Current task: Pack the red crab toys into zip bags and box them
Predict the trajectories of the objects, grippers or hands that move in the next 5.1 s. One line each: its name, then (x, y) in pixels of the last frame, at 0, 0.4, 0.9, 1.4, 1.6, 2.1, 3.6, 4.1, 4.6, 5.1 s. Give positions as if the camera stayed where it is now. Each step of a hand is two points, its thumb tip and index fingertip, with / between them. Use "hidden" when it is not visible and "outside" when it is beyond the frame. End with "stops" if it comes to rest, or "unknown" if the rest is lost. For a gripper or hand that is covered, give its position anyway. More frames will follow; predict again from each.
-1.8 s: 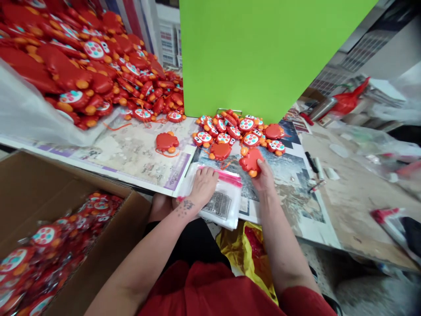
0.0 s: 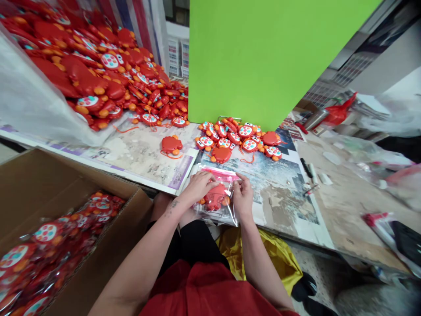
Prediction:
red crab toy: (215, 196) (218, 197) (221, 199) (221, 200) (221, 201) (220, 201) (225, 196) (236, 184) (17, 227) (56, 249)
clear zip bag with pink strip: (215, 197) (218, 197) (220, 198) (219, 199) (220, 200) (219, 202) (223, 198) (235, 185) (17, 226) (56, 249)
left hand: (218, 182)/(216, 184) (213, 173)/(211, 167) (214, 177)/(212, 181) (214, 177)/(213, 180) (216, 179)/(217, 180) (215, 180)/(219, 180) (210, 182)/(211, 184) (213, 178)/(212, 183) unknown
right hand: (235, 182)/(235, 174) (241, 181)/(240, 173) (228, 176)/(223, 174) (227, 176)/(223, 173) (216, 175)/(211, 169) (214, 173)/(208, 167) (241, 187)/(240, 187) (253, 176)/(254, 169) (206, 157)/(207, 136) (227, 155)/(236, 145)

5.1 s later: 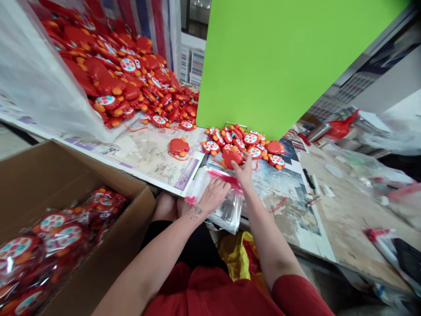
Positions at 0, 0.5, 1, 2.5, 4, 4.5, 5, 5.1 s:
red crab toy: (232, 157) (249, 177) (228, 185) (223, 195) (227, 198) (222, 204) (222, 197) (224, 197)
left hand: (227, 190)/(228, 191) (227, 193)/(231, 193) (228, 187)/(226, 188) (227, 190)/(221, 189) (218, 190)/(218, 190) (221, 186)/(223, 186) (218, 181)/(218, 183) (219, 179)/(219, 179)
right hand: (233, 161)/(242, 151) (260, 172)/(257, 167) (229, 173)/(224, 174) unknown

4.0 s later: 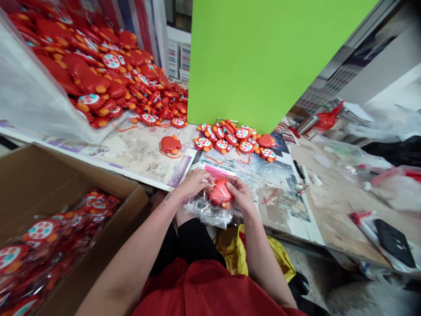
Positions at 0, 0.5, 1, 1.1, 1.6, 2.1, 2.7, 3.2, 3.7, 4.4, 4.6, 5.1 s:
red crab toy: (220, 192) (216, 198) (216, 192) (218, 191) (215, 192) (212, 195) (214, 195) (215, 193) (217, 192) stops
left hand: (211, 185)/(211, 185) (214, 181)/(215, 181) (211, 176)/(211, 178) (211, 174)/(212, 175) (209, 171)/(210, 176) (210, 176)/(213, 175) (211, 177)/(214, 176) (209, 177)/(212, 176) (210, 177)/(212, 176) (211, 178)/(211, 178) stops
right hand: (227, 183)/(225, 178) (221, 185)/(217, 180) (229, 177)/(225, 170) (233, 175)/(228, 168) (216, 173)/(212, 171) (211, 174)/(205, 164) (212, 169)/(208, 157) (279, 196)/(277, 192) (239, 176)/(236, 176) (239, 181)/(238, 185) (229, 180)/(228, 184) (235, 186)/(235, 185)

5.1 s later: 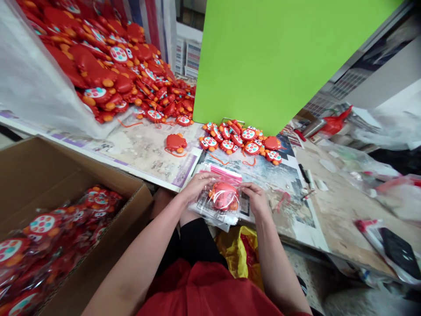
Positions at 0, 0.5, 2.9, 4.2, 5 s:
left hand: (216, 181)/(219, 178) (213, 179)/(216, 179) (213, 179)/(215, 191) (213, 179)/(215, 189) (214, 178)/(216, 187)
right hand: (242, 188)/(241, 187) (242, 184)/(239, 180) (201, 130)/(202, 129) (234, 132)/(232, 132) (254, 145)/(258, 144)

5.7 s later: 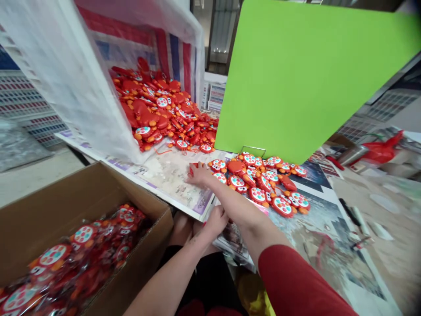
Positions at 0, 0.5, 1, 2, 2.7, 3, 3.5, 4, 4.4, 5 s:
red crab toy: (193, 172) (258, 186) (271, 226) (274, 201) (250, 211) (248, 219) (245, 231) (244, 232) stops
clear zip bag with pink strip: (236, 235) (236, 235) (236, 235) (243, 229) (243, 228) (244, 229) (244, 231) (242, 231) stops
left hand: (234, 208)/(233, 218) (239, 215)/(236, 223) (242, 215)/(244, 213) (246, 216)/(250, 215) (249, 211)/(248, 212) (250, 210)/(250, 210) (240, 205)/(240, 208) (237, 205)/(236, 207) (237, 205)/(241, 202) (238, 206)/(242, 206)
right hand: (184, 174)/(192, 164) (253, 195)/(254, 179) (266, 231)/(277, 212) (281, 205)/(285, 200) (262, 205)/(259, 205) (262, 214)/(258, 204) (269, 214)/(265, 204) (249, 206)/(246, 207) (236, 202)/(231, 190) (241, 199)/(235, 191)

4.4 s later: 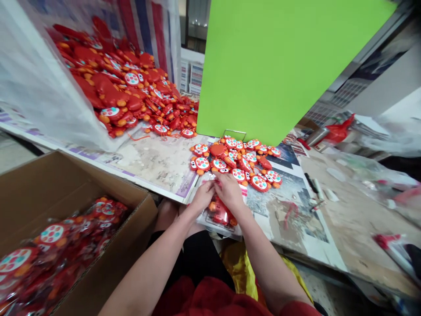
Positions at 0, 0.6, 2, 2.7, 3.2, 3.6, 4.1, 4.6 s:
red crab toy: (222, 212) (223, 211) (230, 210) (244, 200) (55, 195) (55, 249) hidden hidden
clear zip bag with pink strip: (221, 212) (222, 211) (228, 212) (243, 199) (55, 195) (55, 249) hidden hidden
red crab toy: (238, 175) (238, 175) (238, 175) (238, 175) (238, 172) (238, 171) (253, 182) (254, 183)
left hand: (218, 186)/(222, 183) (219, 187)/(223, 186) (218, 190)/(221, 190) (219, 185)/(220, 179) (219, 188)/(221, 186) (223, 196)/(225, 192) (226, 194)/(228, 194) (229, 196)/(227, 192)
right hand: (217, 183)/(212, 173) (222, 180)/(216, 173) (249, 200)/(246, 200) (262, 190)/(262, 183) (222, 164)/(221, 148) (229, 175)/(234, 166) (251, 185)/(256, 174) (253, 186)/(259, 177)

